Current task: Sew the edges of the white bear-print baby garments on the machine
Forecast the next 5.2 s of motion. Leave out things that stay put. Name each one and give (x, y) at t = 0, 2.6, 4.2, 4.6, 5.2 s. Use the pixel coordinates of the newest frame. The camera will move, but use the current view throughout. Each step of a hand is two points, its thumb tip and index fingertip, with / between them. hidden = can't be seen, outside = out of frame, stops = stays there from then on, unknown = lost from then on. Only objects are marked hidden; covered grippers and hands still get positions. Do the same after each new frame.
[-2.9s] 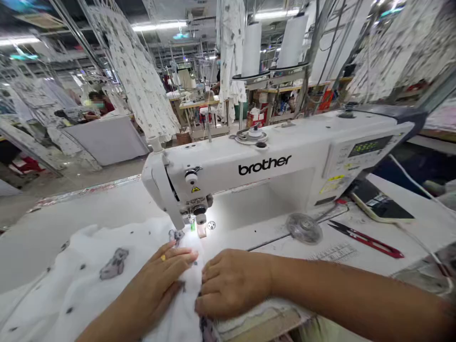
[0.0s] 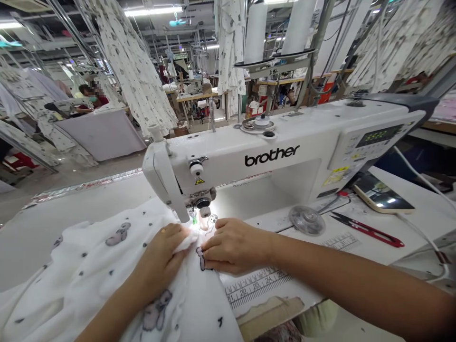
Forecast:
white bear-print baby garment: (114, 271) (73, 318) outside outside (58, 333)
left hand: (185, 243)/(190, 249) (145, 267)/(159, 240) unknown

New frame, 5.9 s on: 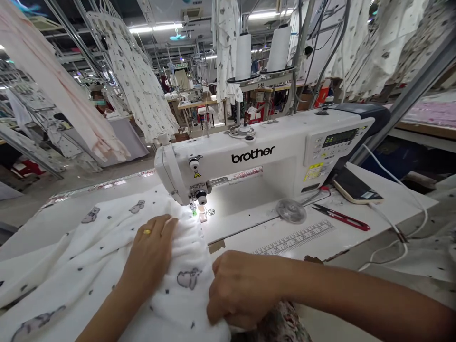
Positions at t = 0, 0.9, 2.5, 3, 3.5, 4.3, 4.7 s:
white bear-print baby garment: (107, 261) (124, 232) (120, 239) (121, 242) (116, 237) (116, 243) (120, 240)
left hand: (167, 237)/(176, 226) (189, 226)/(192, 221) (175, 224)/(178, 219) (173, 231)/(188, 219) (173, 209)/(180, 217) (178, 219)/(178, 231) (186, 210)/(181, 222)
right hand: (228, 319)/(223, 321) (214, 277)/(217, 279) (207, 246)/(210, 252) (204, 241)/(208, 249) (202, 225)/(203, 234) (198, 227)/(193, 221) (200, 225)/(203, 228)

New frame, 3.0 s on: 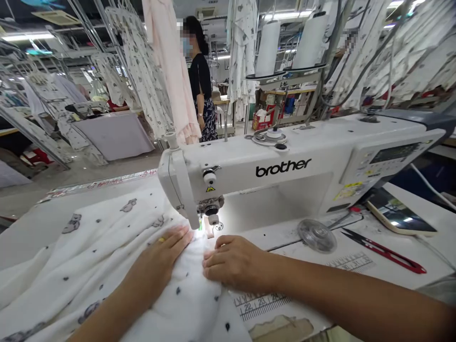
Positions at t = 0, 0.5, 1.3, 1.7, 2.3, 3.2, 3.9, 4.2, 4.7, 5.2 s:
white bear-print baby garment: (110, 261) (106, 252) (104, 263) (110, 260) (117, 255) (124, 254) (104, 263) (108, 260) (111, 257) (107, 257)
left hand: (173, 247)/(192, 233) (175, 220)/(182, 229) (181, 236)/(180, 250) (191, 225)/(183, 238) (193, 244)/(183, 260) (196, 260)/(208, 256) (185, 254)/(205, 245) (181, 248)/(202, 239) (187, 245)/(203, 237) (197, 244)/(204, 236)
right hand: (210, 266)/(214, 276) (208, 243)/(208, 254) (203, 245)/(198, 237) (206, 243)/(209, 246) (216, 294)/(211, 285) (219, 306)/(229, 292) (207, 250)/(207, 245) (208, 249)/(209, 238) (211, 256)/(206, 249) (210, 253)/(216, 249)

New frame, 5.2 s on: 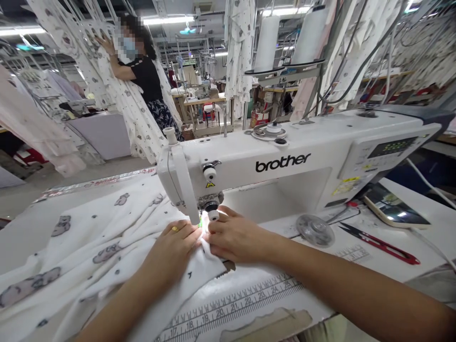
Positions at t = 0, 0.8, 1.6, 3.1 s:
white bear-print baby garment: (107, 255) (97, 256) (103, 251) (101, 252)
left hand: (197, 240)/(204, 233) (169, 243)/(182, 239) (188, 259)/(202, 249) (197, 243)/(205, 245)
right hand: (210, 249)/(216, 246) (210, 311)/(208, 289) (213, 295)/(215, 282) (213, 252)/(210, 251)

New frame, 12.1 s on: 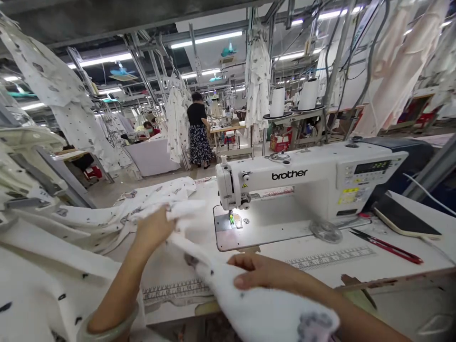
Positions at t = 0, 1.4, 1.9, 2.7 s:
white bear-print baby garment: (224, 283) (205, 262) (207, 259) (207, 229)
left hand: (180, 214)/(172, 207) (215, 307)/(224, 290) (212, 260)/(220, 244) (225, 238)/(241, 229)
right hand: (239, 287)/(226, 275) (233, 310)/(221, 297) (252, 259)/(245, 258) (244, 238)/(241, 235)

